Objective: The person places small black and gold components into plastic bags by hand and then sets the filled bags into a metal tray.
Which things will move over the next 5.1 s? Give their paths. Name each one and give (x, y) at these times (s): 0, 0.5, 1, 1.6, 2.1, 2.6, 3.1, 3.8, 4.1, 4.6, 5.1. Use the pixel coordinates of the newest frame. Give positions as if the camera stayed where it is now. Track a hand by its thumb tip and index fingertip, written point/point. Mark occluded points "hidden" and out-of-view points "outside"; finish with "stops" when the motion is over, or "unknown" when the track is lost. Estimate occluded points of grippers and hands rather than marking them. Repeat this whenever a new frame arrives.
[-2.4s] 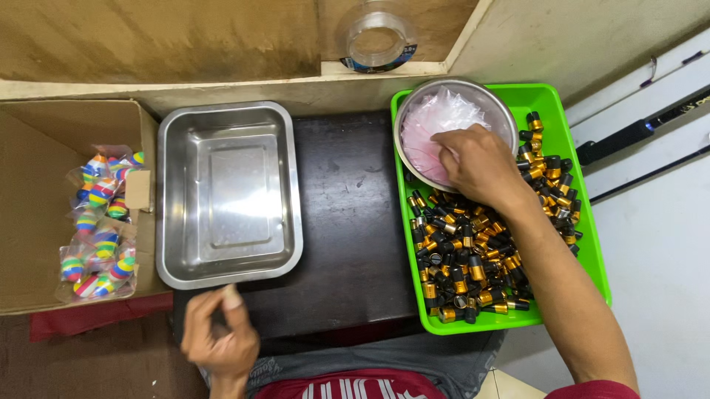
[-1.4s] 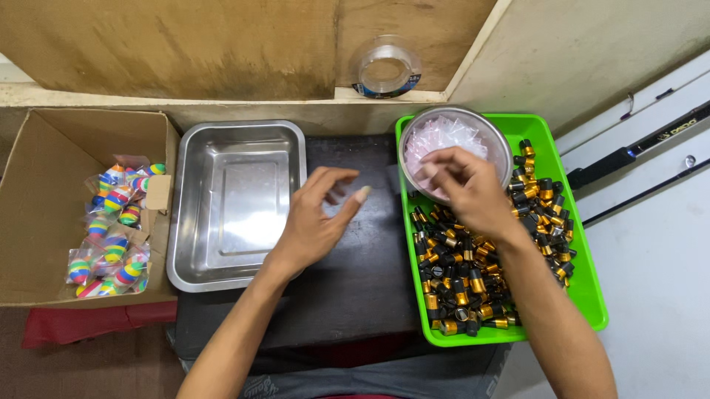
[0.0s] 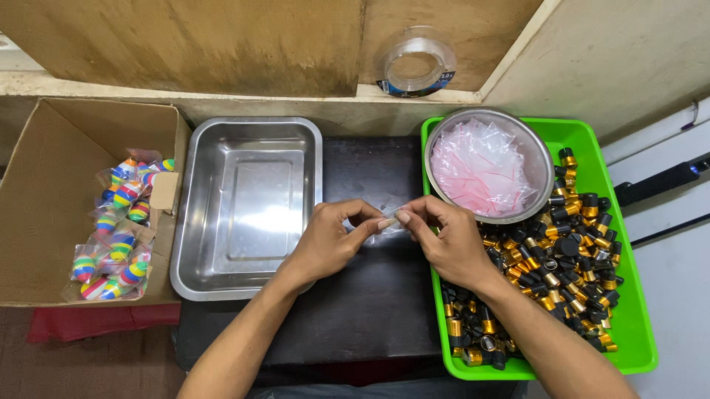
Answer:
small black and gold cap: hidden hidden hidden hidden hidden hidden (445, 255) (400, 217) (400, 221) (390, 225) (389, 239)
left hand: (388, 224)/(389, 227) (383, 218)/(387, 222) (398, 243)/(389, 198) (396, 237)/(392, 208) (388, 227)/(390, 205) (390, 232)/(388, 203) (390, 234)/(389, 206) (387, 237)/(398, 210) (387, 238)/(402, 213) (381, 234)/(400, 209) (390, 231)/(401, 222)
right hand: (401, 218)/(401, 222) (408, 219)/(407, 212) (403, 226)/(387, 220) (401, 230)/(388, 222) (452, 244)/(439, 232) (453, 295)/(449, 284) (450, 271)/(443, 263) (411, 228)/(404, 214) (410, 229)/(410, 214) (405, 237)/(400, 223) (409, 233)/(408, 230)

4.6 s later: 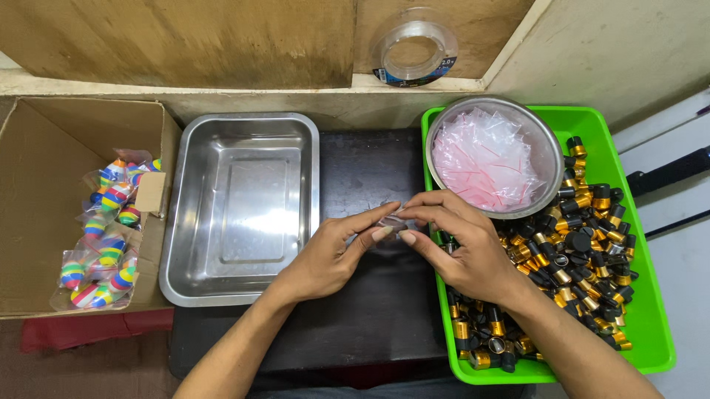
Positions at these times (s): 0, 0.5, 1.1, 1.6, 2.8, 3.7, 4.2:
small clear zip bag: (388, 224) (391, 231) (393, 233) (393, 233) (390, 236) (374, 207) (220, 138)
small black and gold cap: (389, 224) (389, 238) (391, 239) (390, 238) hidden (370, 214) (226, 145)
left hand: (380, 233)/(400, 206) (390, 229)/(401, 220) (390, 228)/(398, 227) (390, 224)/(398, 225) (391, 231)/(401, 235) (388, 255)/(379, 241) (448, 311)/(418, 310)
right hand: (406, 236)/(400, 221) (410, 231)/(409, 228) (409, 234)/(406, 223) (410, 228)/(405, 227) (402, 236)/(399, 235) (393, 198)/(386, 196) (248, 134)/(248, 141)

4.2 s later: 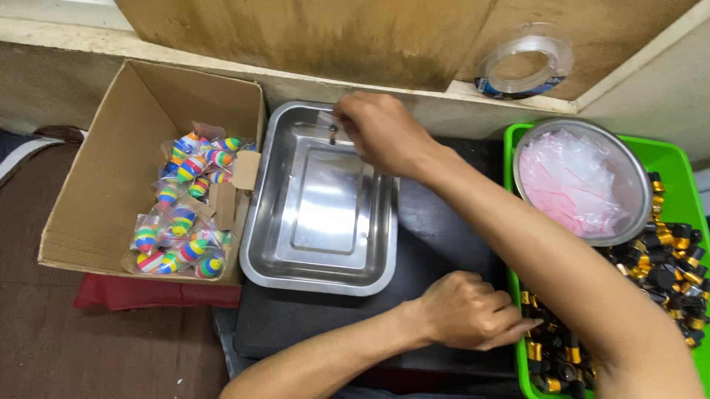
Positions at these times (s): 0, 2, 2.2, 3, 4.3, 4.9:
small clear zip bag: (330, 126) (305, 129) stops
small black and gold cap: (333, 134) (311, 135) stops
round steel bowl of plastic bags: (581, 181) (581, 181) (581, 181) (564, 182) (455, 163) (454, 167)
left hand: (536, 331)/(497, 325) (516, 299)/(489, 304) (515, 299)/(489, 305) (530, 312)/(521, 301) (527, 326)/(514, 299) (525, 322)/(508, 300)

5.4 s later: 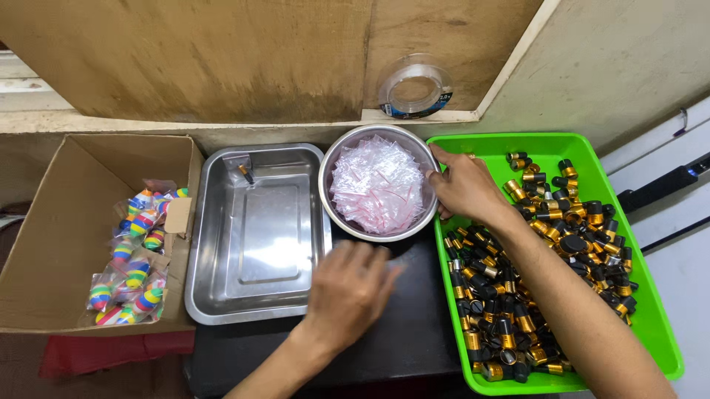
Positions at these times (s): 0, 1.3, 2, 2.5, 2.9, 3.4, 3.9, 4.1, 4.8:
pile of black and gold caps: (535, 266) (535, 266) (535, 266) (542, 252) (532, 246) (535, 254) stops
left hand: (403, 269)/(382, 265) (393, 312)/(382, 296) (476, 393)/(465, 309) (473, 390)/(462, 310) stops
right hand: (430, 180)/(422, 154) (464, 180)/(468, 166) (497, 346)/(517, 267) (488, 293)/(514, 225) (479, 230)/(499, 187) (482, 227)/(487, 190) (470, 254)/(476, 206) (478, 291)/(480, 230) (464, 214)/(470, 180)

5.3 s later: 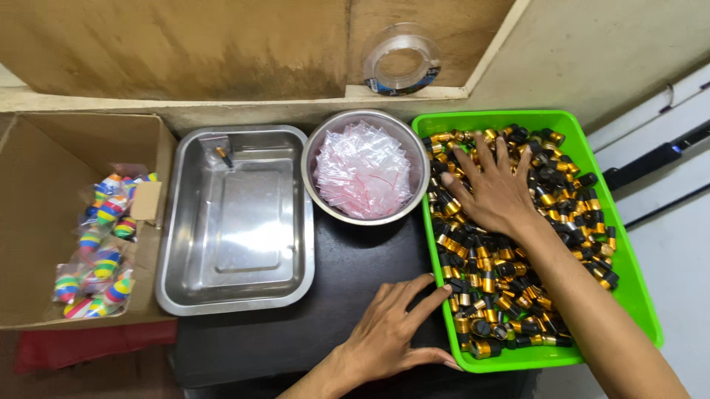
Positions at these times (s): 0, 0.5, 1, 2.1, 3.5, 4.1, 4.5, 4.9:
small black and gold cap: hidden hidden hidden hidden hidden (519, 228) (517, 205) (424, 217)
left hand: (455, 371)/(448, 293) (454, 333)/(439, 275) (456, 288)/(431, 282) (430, 260)/(421, 237) (426, 251)/(413, 224) (434, 265)/(420, 234) (429, 265)/(421, 234) (410, 248)/(431, 239)
right hand: (445, 181)/(455, 151) (428, 174)/(440, 137) (331, 166)/(344, 144) (420, 236)/(428, 244) (473, 216)/(457, 200) (519, 233)/(524, 232) (520, 213)/(516, 208) (436, 216)/(424, 205)

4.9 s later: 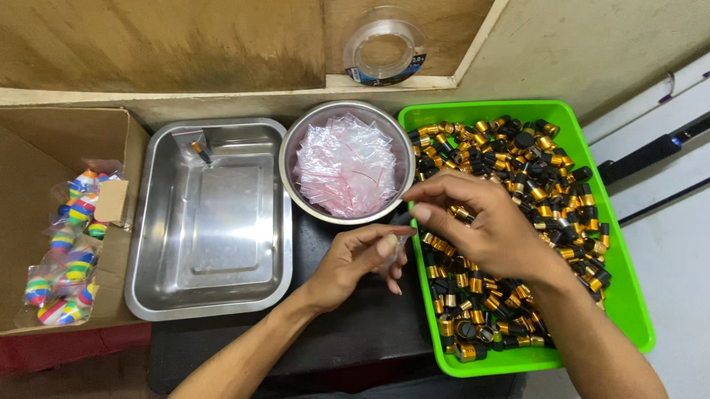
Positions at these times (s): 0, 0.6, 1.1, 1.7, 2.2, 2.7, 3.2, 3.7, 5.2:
small clear zip bag: (392, 250) (379, 242) (388, 237) (398, 224) (391, 236) (388, 235) (389, 234) (388, 242) (187, 158)
small black and gold cap: (404, 217) (380, 244) (390, 237) (403, 228) (391, 241) (387, 238) (388, 237) (388, 246) hidden
left hand: (391, 250)/(415, 238) (374, 229)/(402, 249) (399, 253)/(416, 241) (393, 238)/(414, 224) (386, 236)/(391, 230) (383, 232)/(387, 228) (384, 235)/(390, 231) (383, 238)/(389, 235) (433, 314)/(434, 296)
right hand: (416, 217)/(404, 205) (394, 242)/(385, 227) (399, 229)/(392, 220) (413, 220)/(408, 223) (400, 234)/(394, 228) (402, 231)/(397, 229) (400, 232)/(399, 231) (393, 240)/(391, 240) (203, 148)/(190, 158)

